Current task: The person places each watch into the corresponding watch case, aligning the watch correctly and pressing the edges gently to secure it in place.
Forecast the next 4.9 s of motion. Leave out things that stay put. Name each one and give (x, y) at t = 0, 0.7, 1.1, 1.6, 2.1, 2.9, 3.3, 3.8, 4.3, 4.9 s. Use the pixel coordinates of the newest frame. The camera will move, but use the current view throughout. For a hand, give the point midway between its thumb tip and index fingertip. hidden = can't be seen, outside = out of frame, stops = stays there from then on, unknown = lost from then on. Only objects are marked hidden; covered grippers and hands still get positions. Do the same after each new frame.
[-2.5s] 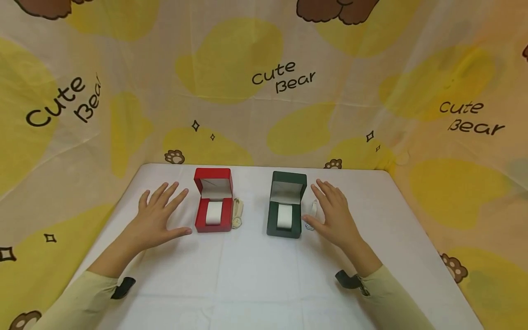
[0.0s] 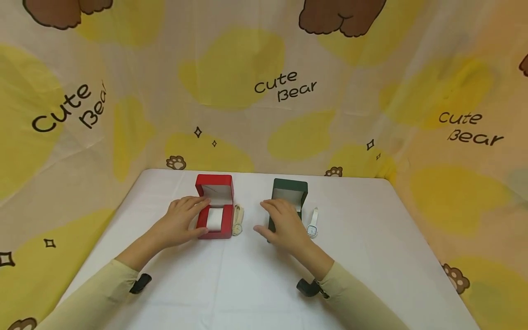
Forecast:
right hand: (255, 216) (245, 216) (240, 217) (236, 218) (235, 222) (235, 229) (234, 226) (232, 226) (234, 221) (241, 219)

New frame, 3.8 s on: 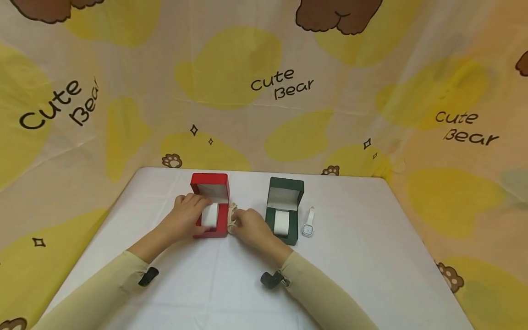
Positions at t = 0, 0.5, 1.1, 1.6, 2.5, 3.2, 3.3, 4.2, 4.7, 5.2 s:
white watch cushion: (210, 215) (209, 214) (207, 211) (217, 214) (238, 228) (243, 231) (245, 231) (249, 236) (245, 229) (244, 227)
cream round-faced watch: (232, 222) (232, 221) (239, 219) (247, 223) (258, 229) (259, 231) (257, 232) (255, 232) (249, 223) (248, 221)
left hand: (206, 216) (206, 214) (202, 212) (212, 216) (235, 229) (239, 234) (240, 234) (245, 238) (241, 231) (239, 228)
right hand: (228, 225) (230, 220) (237, 218) (246, 220) (256, 226) (255, 228) (255, 228) (256, 230) (252, 235) (251, 237)

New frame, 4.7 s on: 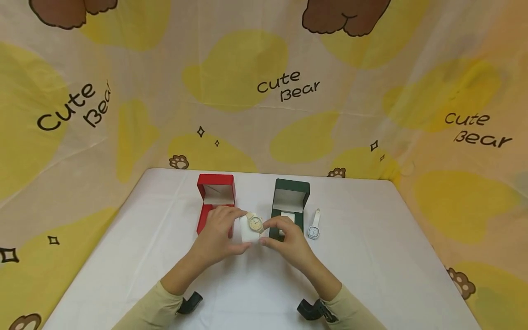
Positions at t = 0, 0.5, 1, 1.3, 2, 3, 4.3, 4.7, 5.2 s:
white watch cushion: (251, 229) (250, 227) (249, 226) (251, 225) (250, 221) (256, 229) (260, 236) stops
cream round-faced watch: (255, 224) (253, 221) (253, 219) (254, 218) (254, 217) (258, 228) (262, 233) stops

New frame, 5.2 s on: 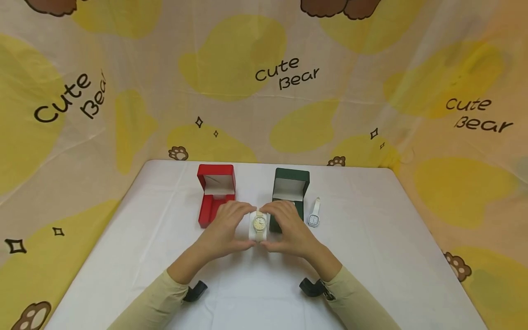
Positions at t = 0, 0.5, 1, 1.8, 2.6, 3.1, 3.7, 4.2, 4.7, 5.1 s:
white watch cushion: (259, 226) (253, 222) (244, 212) (229, 200) (218, 195) (217, 197) (215, 200) (215, 204) stops
cream round-faced watch: (259, 224) (255, 219) (247, 211) (231, 198) (219, 194) (219, 196) (217, 199) stops
left hand: (252, 228) (248, 223) (239, 214) (224, 201) (213, 197) (212, 198) (210, 202) (210, 206) stops
right hand: (258, 227) (253, 222) (244, 213) (228, 201) (217, 196) (216, 197) (213, 202) (213, 206) stops

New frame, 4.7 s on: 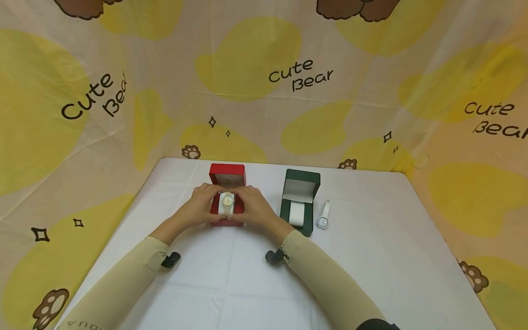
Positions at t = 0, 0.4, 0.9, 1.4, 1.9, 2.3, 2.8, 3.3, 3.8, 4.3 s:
left hand: (222, 206) (222, 206) (222, 205) (223, 206) (221, 205) (220, 206) (220, 206) (222, 204) (230, 204) (241, 206)
right hand: (224, 205) (225, 205) (225, 206) (226, 205) (227, 205) (227, 206) (228, 207) (232, 207) (242, 205) (254, 206)

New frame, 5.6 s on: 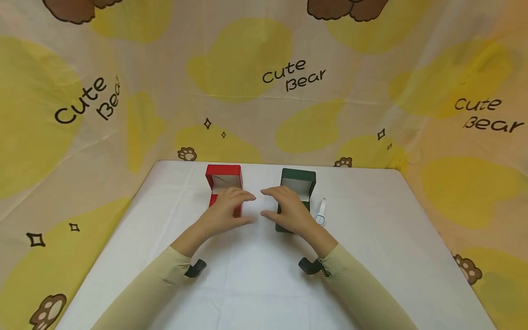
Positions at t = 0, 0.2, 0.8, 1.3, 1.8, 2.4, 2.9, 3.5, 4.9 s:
left hand: (250, 210) (242, 209) (218, 193) (205, 178) (204, 170) (204, 170) (204, 172) (203, 178) (202, 193)
right hand: (258, 203) (251, 200) (239, 186) (237, 176) (236, 170) (234, 169) (233, 171) (232, 178) (233, 192)

